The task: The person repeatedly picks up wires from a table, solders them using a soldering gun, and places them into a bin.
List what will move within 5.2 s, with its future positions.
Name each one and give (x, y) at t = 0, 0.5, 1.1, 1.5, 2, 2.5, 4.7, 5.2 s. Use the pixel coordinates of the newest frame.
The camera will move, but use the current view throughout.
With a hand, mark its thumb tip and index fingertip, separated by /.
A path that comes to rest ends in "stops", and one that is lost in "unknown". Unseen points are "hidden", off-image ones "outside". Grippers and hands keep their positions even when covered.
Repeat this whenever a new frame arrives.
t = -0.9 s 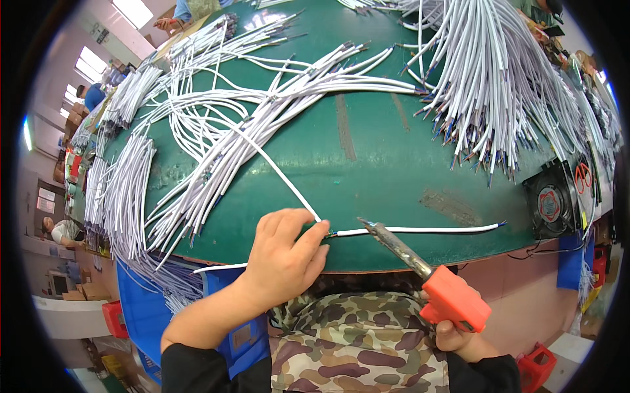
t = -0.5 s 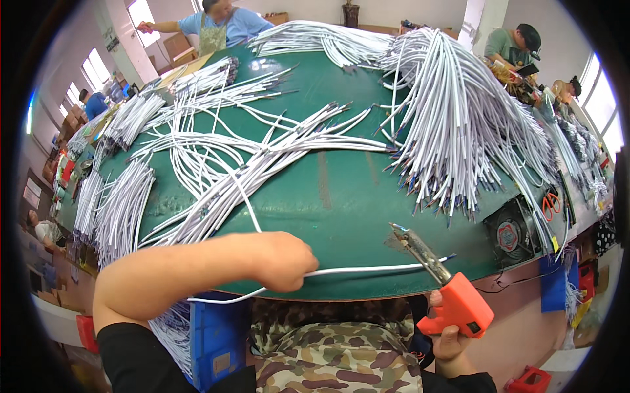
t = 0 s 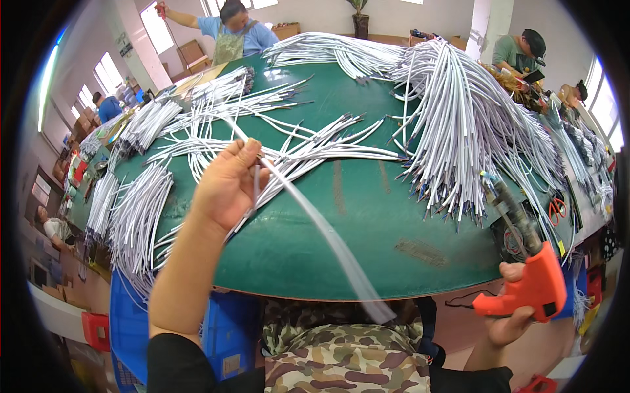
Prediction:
orange soldering gun: (534, 270) (378, 237) (372, 235) (373, 235) (371, 235) (370, 234) (412, 309) (412, 311)
white three-wire cable assembly: (260, 159) (348, 252) (346, 258) (346, 258) (347, 256) (347, 262) (351, 263) (352, 264)
left hand: (255, 147)/(259, 151) (338, 261)/(344, 255) (329, 262)/(332, 252) (337, 263)/(341, 258) (340, 260)/(339, 258) (329, 275)/(338, 264) (336, 282)/(347, 264) (335, 283)/(347, 264)
right hand: (530, 317)/(525, 266) (393, 266)/(375, 236) (384, 264)/(365, 241) (385, 266)/(365, 243) (384, 265)/(362, 244) (384, 263)/(362, 244) (402, 340)/(415, 304) (401, 343)/(415, 307)

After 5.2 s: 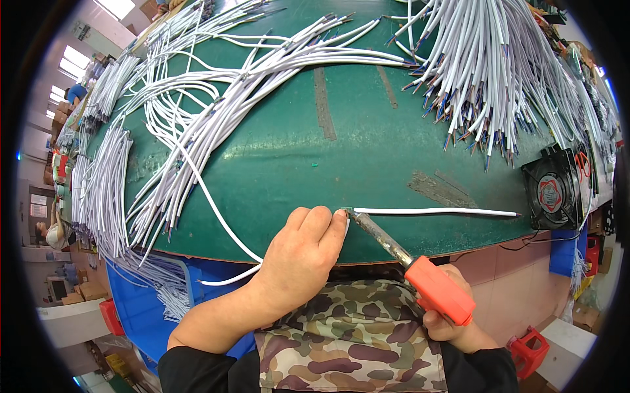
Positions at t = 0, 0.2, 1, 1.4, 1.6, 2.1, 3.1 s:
orange soldering gun: (428, 278) (429, 279) (435, 278) (429, 276) (429, 277) (446, 278) (547, 254)
white three-wire cable assembly: (348, 212) (348, 213) (349, 211) (349, 211) (348, 212) (280, 207) (77, 187)
right hand: (413, 319)/(433, 274) (413, 320)/(432, 275) (419, 317)/(440, 270) (415, 317)/(433, 274) (414, 317)/(433, 275) (433, 324)/(452, 269) (539, 308)/(528, 253)

